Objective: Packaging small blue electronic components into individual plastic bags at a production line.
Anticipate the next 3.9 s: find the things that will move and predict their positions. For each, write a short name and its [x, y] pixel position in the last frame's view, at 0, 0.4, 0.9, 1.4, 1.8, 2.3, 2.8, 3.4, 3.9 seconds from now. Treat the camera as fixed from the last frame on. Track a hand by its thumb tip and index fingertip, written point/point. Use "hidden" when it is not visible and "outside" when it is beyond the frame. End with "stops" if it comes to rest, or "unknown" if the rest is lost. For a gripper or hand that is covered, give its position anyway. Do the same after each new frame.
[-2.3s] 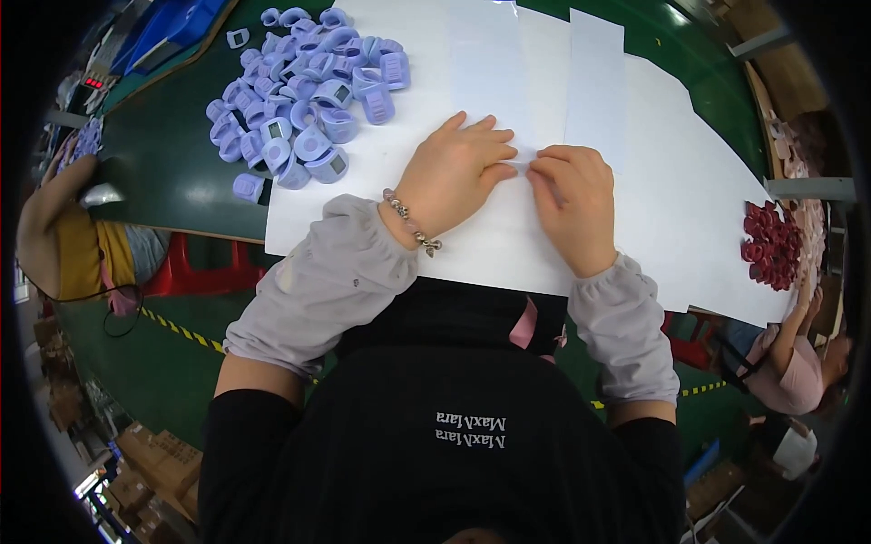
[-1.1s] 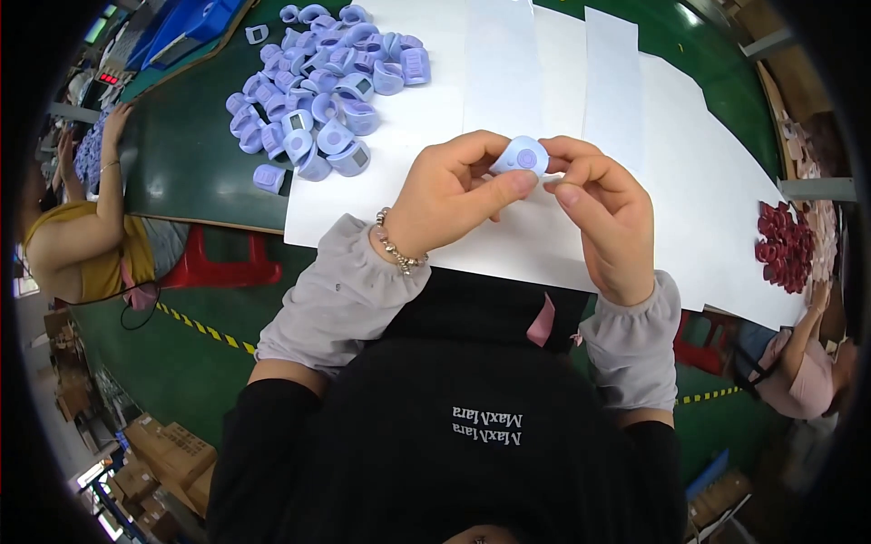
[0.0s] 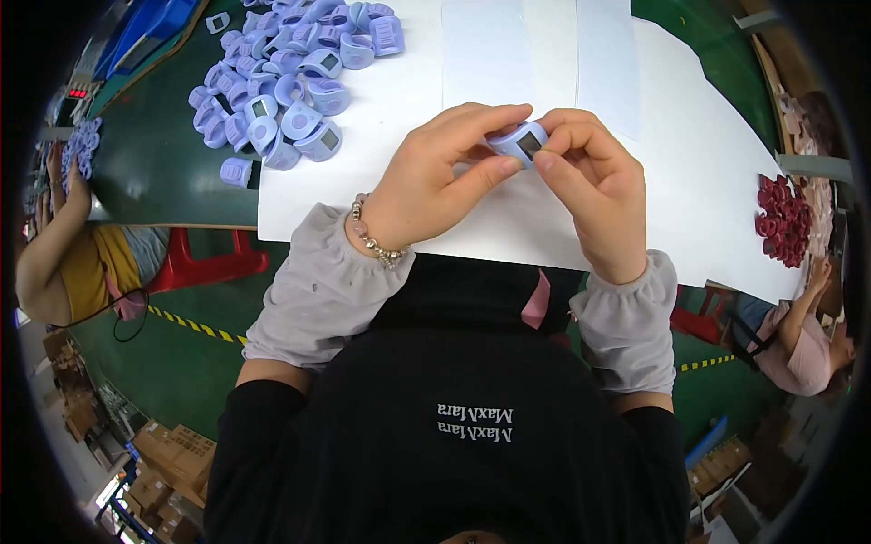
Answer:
blue finger counter: [520, 143] [516, 136] [516, 132] [597, 148] [653, 122] stops
blue finger counter: [318, 140] [318, 140] [318, 140] [318, 140] [318, 140] [318, 140] [318, 140] [462, 146] [474, 148]
left hand: [507, 165]/[526, 114] [504, 162]/[519, 110] [505, 159]/[521, 110] [483, 147]/[478, 117] [472, 140]/[471, 116] [472, 139]/[472, 127] [468, 138]/[466, 115] [463, 177]/[440, 146] [475, 178]/[464, 151]
right hand: [541, 159]/[546, 157] [537, 152]/[538, 148] [534, 149]/[536, 139] [620, 136]/[597, 125] [555, 140]/[558, 116] [508, 147]/[507, 136] [517, 148]/[519, 144] [503, 162]/[503, 162] [497, 162]/[499, 155]

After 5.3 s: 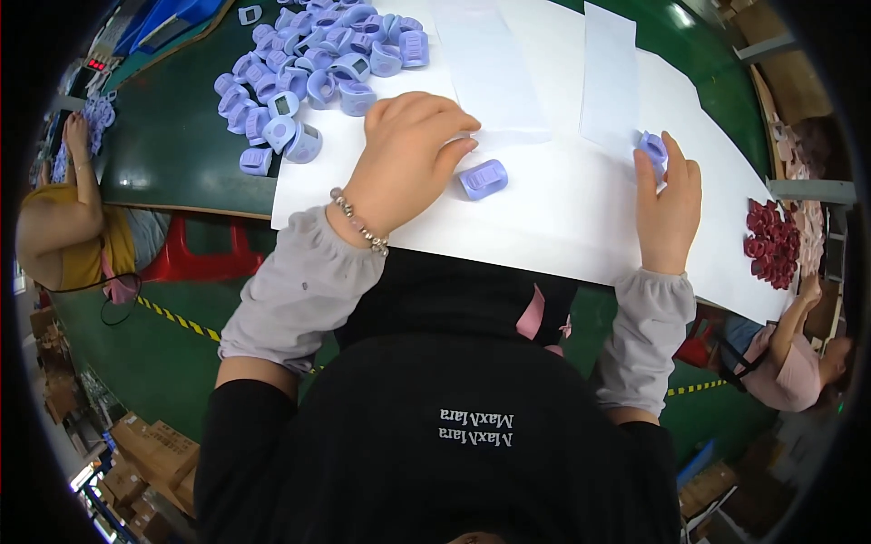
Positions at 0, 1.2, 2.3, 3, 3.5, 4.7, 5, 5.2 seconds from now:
blue finger counter: [653, 156] [652, 215] stops
blue finger counter: [483, 178] [483, 178] [514, 120] [517, 158] [513, 154] [649, 176] stops
left hand: [470, 148]/[469, 135] [478, 152]/[477, 127] [492, 143]/[489, 129] [510, 179]/[505, 152] [505, 177]/[502, 150] [514, 139]/[503, 108] [512, 139]/[502, 117] [511, 137]/[503, 117]
right hand: [639, 152]/[643, 142] [516, 153]/[517, 149] [519, 194]/[522, 189] [534, 178]/[538, 171] [529, 170]/[532, 163] [552, 138]/[551, 116] [548, 140]/[544, 121] [548, 140]/[547, 129]

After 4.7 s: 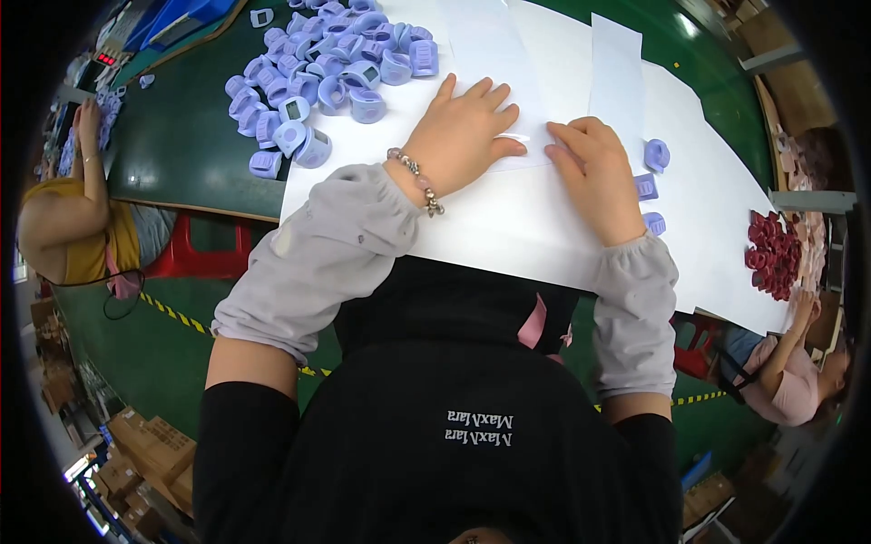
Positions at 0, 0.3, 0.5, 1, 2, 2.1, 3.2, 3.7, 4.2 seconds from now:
blue finger counter: [367, 105] [367, 105] [367, 105] [409, 119] [516, 168] [517, 169] [515, 168] [558, 173] hidden
left hand: [520, 149]/[509, 118] [517, 149]/[508, 127] [516, 147]/[509, 127] [430, 110]/[421, 86] [505, 195]/[518, 141] [505, 196]/[520, 142] [505, 195]/[523, 143] [520, 194]/[536, 139] [382, 79]/[360, 72]
right hand: [557, 149]/[556, 127] [552, 150]/[549, 132] [553, 150]/[552, 140] [581, 168]/[587, 165] [539, 192]/[542, 185] [538, 191]/[541, 184] [533, 183]/[537, 168] [579, 176]/[582, 158] [654, 166]/[663, 156]

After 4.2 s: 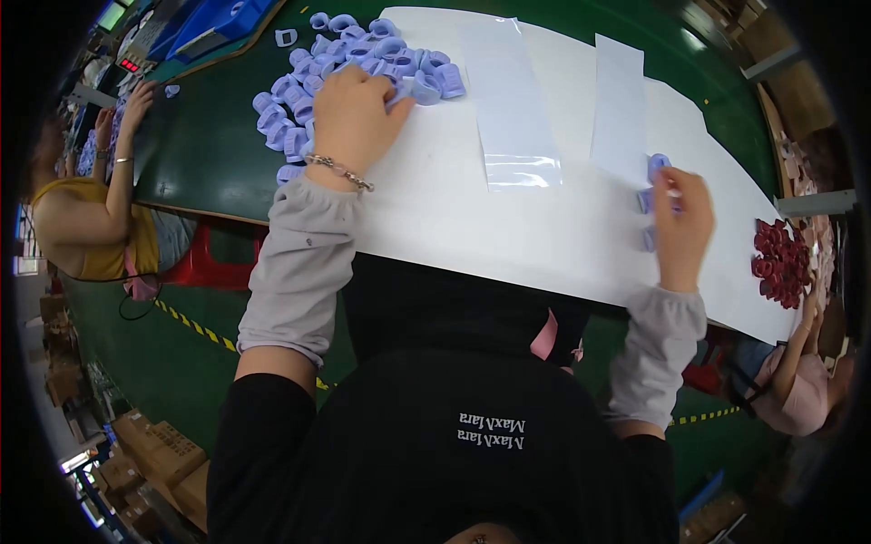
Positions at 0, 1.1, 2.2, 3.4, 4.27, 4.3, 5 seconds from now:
blue finger counter: hidden [508, 134] [511, 134] [511, 119] [699, 186] [677, 150] [677, 150]
blue finger counter: [426, 88] [426, 88] [426, 88] [426, 88] [449, 88] [458, 92] [547, 97]
left hand: [404, 101]/[384, 94] [508, 162]/[523, 115] [506, 156]/[522, 111] [512, 144]/[515, 101] [442, 82]/[450, 63] [453, 90]/[461, 72] [531, 131]/[539, 101]
right hand: [659, 180]/[667, 171] [538, 164]/[536, 149] [537, 163]/[540, 157] [562, 160]/[562, 158] [702, 187]/[716, 169] [692, 181]/[704, 161] [546, 130]/[547, 105]

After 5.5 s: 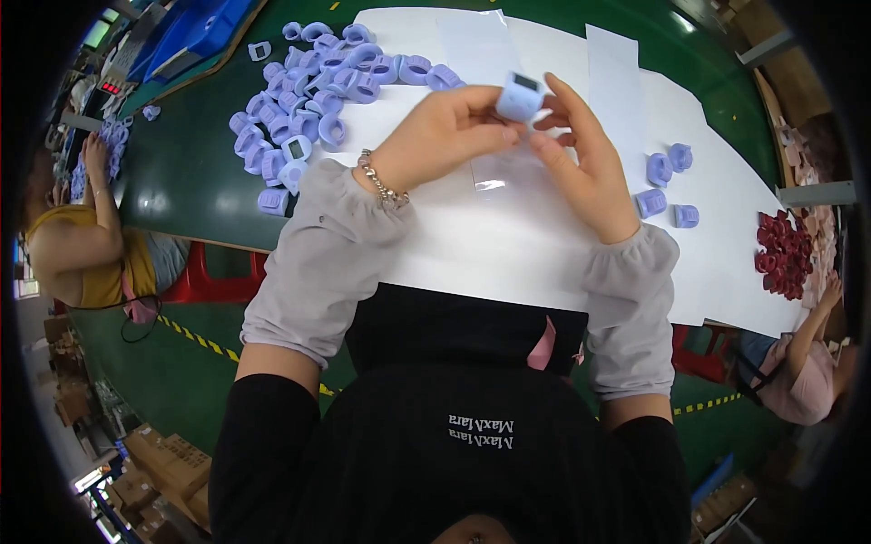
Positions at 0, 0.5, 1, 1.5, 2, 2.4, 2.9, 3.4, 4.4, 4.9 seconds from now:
blue finger counter: [520, 98] [509, 125] [530, 125] [531, 130] [532, 136] [543, 152] [543, 152] [543, 151] [658, 160] [681, 193]
blue finger counter: [444, 80] [444, 80] [444, 80] [444, 80] [444, 80] [444, 80] [444, 80] [444, 80] [444, 80] [488, 83]
left hand: [509, 134]/[522, 110] [510, 179]/[498, 135] [525, 167]/[516, 134] unknown
right hand: [539, 144]/[535, 105] [548, 174]/[547, 153] [560, 169]/[562, 156] [559, 171]/[560, 165] [566, 167]/[568, 164] [558, 169]/[558, 166] [560, 166]/[561, 163] [559, 164]/[561, 161] [639, 167]/[649, 145] [522, 177]/[518, 156]

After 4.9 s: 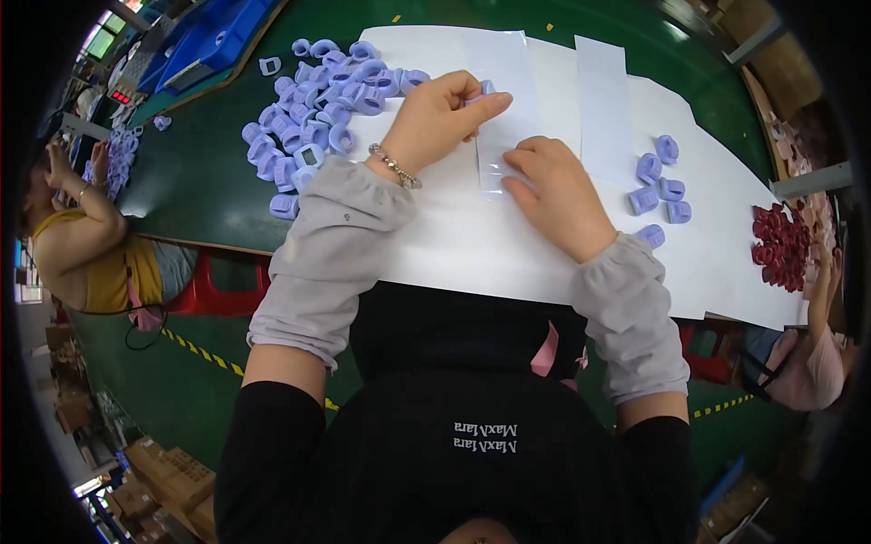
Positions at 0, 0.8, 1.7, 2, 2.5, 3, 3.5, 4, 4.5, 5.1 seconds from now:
blue finger counter: [483, 92] [508, 112] [527, 122] [524, 118] [535, 139] [534, 139] [536, 141] [547, 159] [607, 157] [665, 159]
blue finger counter: [414, 83] [414, 83] [414, 83] [414, 83] [414, 83] [414, 83] [414, 83] [414, 83] [463, 87] [486, 97]
left hand: [504, 105]/[473, 117] [509, 130]/[501, 123] [519, 137]/[521, 120] [524, 139]/[513, 93] [518, 158]/[532, 121] [521, 158]/[534, 121] [523, 161]/[536, 124] [521, 166]/[526, 121] [453, 86]/[449, 74] [489, 100]/[491, 110]
right hand: [518, 181]/[514, 161] [509, 186]/[507, 177] [562, 156]/[560, 151] [549, 165]/[546, 161] [552, 156]/[551, 149] [548, 152]/[550, 146] [548, 154]/[551, 143] [560, 152]/[559, 145] [607, 150]/[610, 137] [543, 175]/[542, 153]

